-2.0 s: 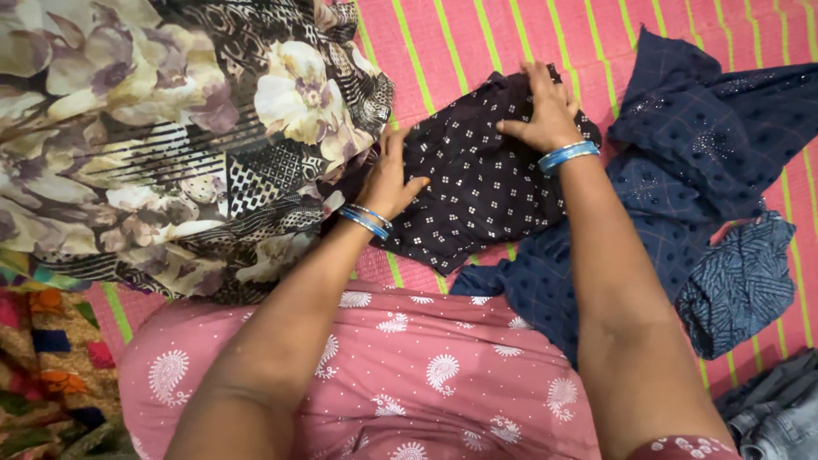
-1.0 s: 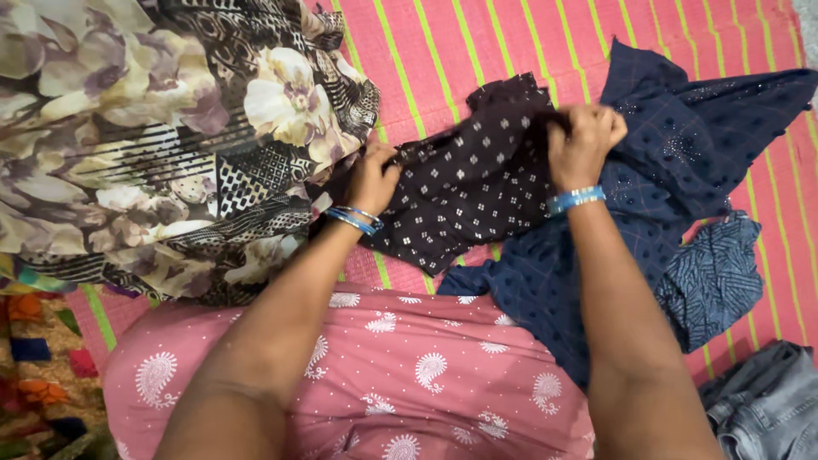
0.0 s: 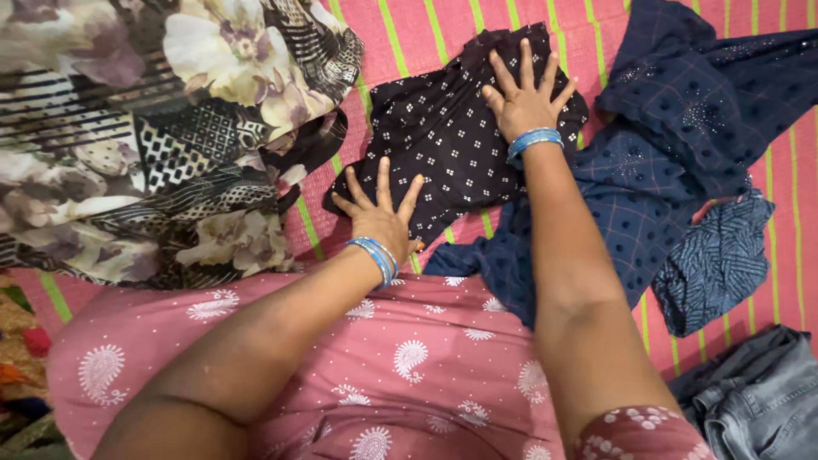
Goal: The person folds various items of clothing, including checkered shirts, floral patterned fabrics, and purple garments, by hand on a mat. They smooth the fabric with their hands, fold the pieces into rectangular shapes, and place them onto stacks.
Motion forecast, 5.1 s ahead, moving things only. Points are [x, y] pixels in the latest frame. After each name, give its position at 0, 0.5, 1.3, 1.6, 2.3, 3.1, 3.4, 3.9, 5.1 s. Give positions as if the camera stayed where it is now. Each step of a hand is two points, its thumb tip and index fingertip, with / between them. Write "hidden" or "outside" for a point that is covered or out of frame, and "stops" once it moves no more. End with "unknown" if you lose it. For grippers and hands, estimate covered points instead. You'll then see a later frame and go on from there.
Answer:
black garment with small white motifs: [454, 138] [456, 133] [468, 124] [468, 122] [472, 120] [482, 140] [478, 128] [432, 186] [420, 192]
left hand: [420, 245]/[420, 175] [416, 264]/[411, 241] [420, 191]/[395, 123] [394, 152]/[360, 100] [379, 153]/[370, 165] [366, 98]/[365, 110] [379, 111]/[371, 117] [399, 132]/[390, 126] [363, 144]/[358, 138]
right hand: [483, 94]/[494, 57] [420, 123]/[408, 89] [482, 139]/[488, 103] [494, 157]/[515, 103] [380, 212]/[395, 168] [597, 113]/[605, 101] [435, 165]/[439, 133] [399, 253]/[395, 221] [438, 243]/[435, 220]

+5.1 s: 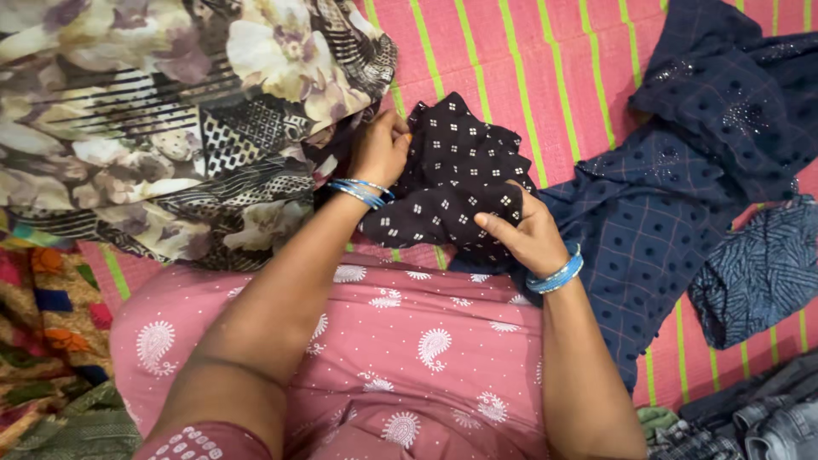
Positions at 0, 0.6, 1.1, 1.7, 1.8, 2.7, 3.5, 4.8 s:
black garment with small white motifs: [460, 179] [453, 188] [452, 198] [454, 180] [456, 172] [565, 92] [473, 133] [480, 125]
left hand: [407, 136]/[403, 131] [393, 154]/[376, 122] [460, 167]/[454, 163] [429, 217]/[423, 177] [404, 200]/[403, 174] [517, 9]/outside [421, 186]/[426, 184] [470, 226]/[480, 215]
right hand: [478, 222]/[475, 201] [472, 227]/[470, 209] [458, 242]/[457, 223] [479, 196]/[482, 187] [489, 193]/[493, 185] [709, 80]/[781, 31] [491, 248]/[476, 226] [528, 154]/[560, 139]

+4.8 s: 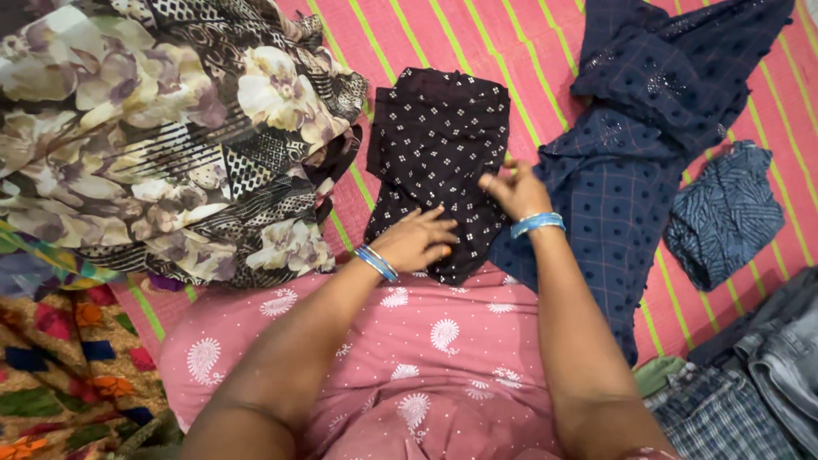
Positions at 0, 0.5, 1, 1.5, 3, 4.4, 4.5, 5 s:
black garment with small white motifs: [438, 166] [447, 174] [454, 175] [452, 184] [448, 179] [438, 177] stops
left hand: [446, 254]/[454, 243] [436, 270]/[447, 254] [435, 271]/[457, 261] [438, 278]/[461, 271] [433, 267]/[426, 265] [385, 235]/[383, 229] [381, 234]/[379, 228] [443, 270]/[451, 233]
right hand: [485, 183]/[510, 165] [510, 233]/[540, 203] [424, 187]/[415, 159] [439, 141]/[433, 110] [429, 204]/[422, 163] [444, 286]/[436, 242] [452, 306]/[439, 256] [489, 249]/[469, 235]

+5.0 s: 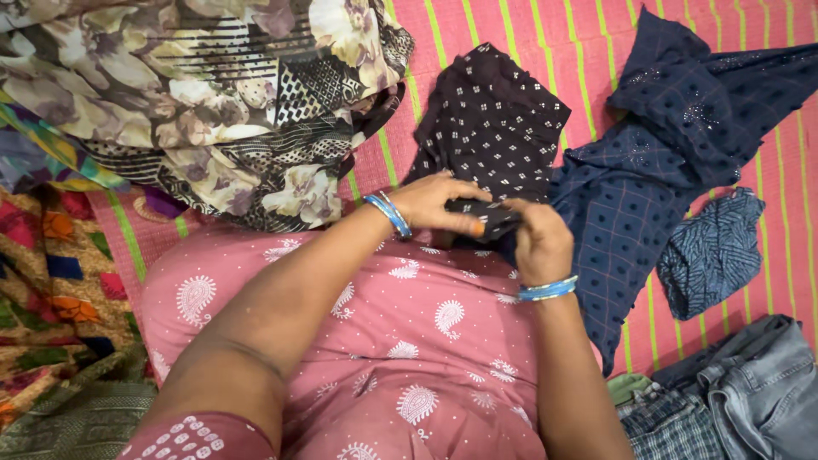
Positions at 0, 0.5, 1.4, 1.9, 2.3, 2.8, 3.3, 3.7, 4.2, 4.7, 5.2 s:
black garment with small white motifs: [491, 141] [481, 163] [482, 152] [495, 151] [488, 147] [486, 153] [461, 172] [451, 158] stops
left hand: [476, 233]/[488, 200] [441, 209]/[434, 191] [441, 156]/[422, 131] [437, 150]/[455, 128] [438, 141]/[431, 118] [451, 172]/[424, 123] [421, 169]/[400, 145] [460, 189]/[464, 172] [433, 221]/[419, 151] [423, 222]/[411, 176] [414, 223]/[413, 176]
right hand: [523, 223]/[508, 205] [529, 182]/[542, 167] [534, 156]/[577, 132] [539, 163]/[554, 141] [508, 163]/[511, 129] [518, 167]/[570, 135] [498, 177]/[542, 135] [492, 174]/[513, 140] [422, 174]/[430, 139] [441, 136]/[444, 105] [437, 169]/[426, 137]

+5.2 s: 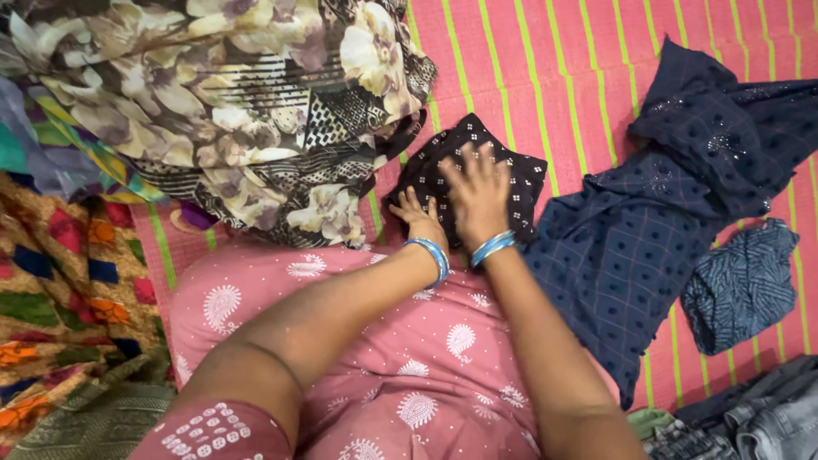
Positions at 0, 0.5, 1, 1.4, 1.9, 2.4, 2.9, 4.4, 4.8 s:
black garment with small white motifs: [468, 179] [467, 177] [464, 182] [466, 179] [475, 182] [474, 192] [557, 119] [459, 186] [464, 181]
left hand: [429, 243]/[430, 197] [427, 236]/[426, 196] [442, 244]/[432, 223] [456, 247]/[435, 227] [444, 203]/[435, 203] [458, 203]/[447, 192] [445, 134]/[450, 140] [439, 228]/[431, 179] [432, 228]/[410, 166]
right hand: [454, 192]/[444, 161] [434, 200]/[428, 169] [445, 179]/[448, 146] [457, 170]/[459, 139] [508, 190]/[568, 151] [509, 203]/[549, 187] [563, 172]/[580, 113] [470, 185]/[503, 152] [434, 215]/[430, 182]

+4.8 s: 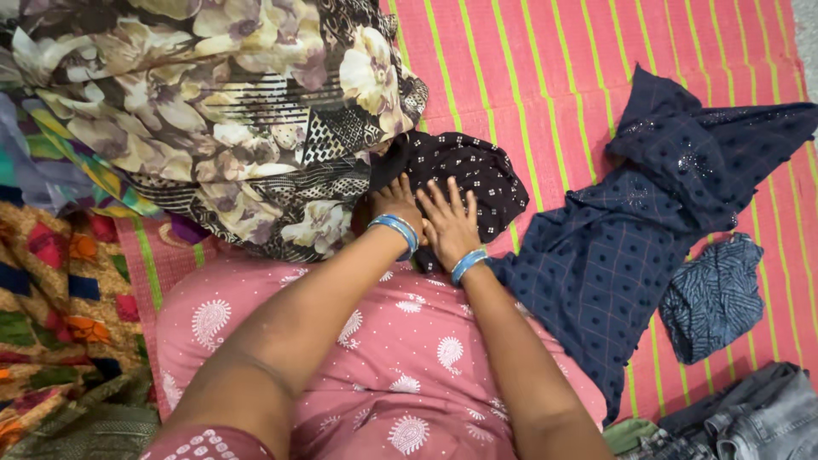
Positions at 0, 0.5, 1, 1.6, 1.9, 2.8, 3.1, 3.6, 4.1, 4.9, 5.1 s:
black garment with small white motifs: [454, 192] [447, 195] [452, 187] [452, 186] [452, 189] [456, 203] [458, 205] [458, 208] [455, 207] [460, 218] [464, 224]
left hand: [422, 238]/[401, 176] [430, 240]/[403, 174] [429, 236]/[405, 168] [427, 236]/[403, 169] [430, 233]/[408, 169] [422, 222]/[405, 213] [429, 225]/[413, 218] [438, 228]/[420, 227] [433, 214]/[418, 207] [454, 215]/[451, 208] [469, 230]/[460, 220]
right hand: [425, 225]/[422, 193] [441, 185]/[455, 145] [425, 204]/[426, 171] [423, 209]/[440, 169] [439, 249]/[440, 219] [479, 262]/[493, 238] [485, 261]/[498, 234] [489, 254]/[495, 241] [492, 253]/[497, 247] [531, 277]/[465, 252] [504, 276]/[463, 269]

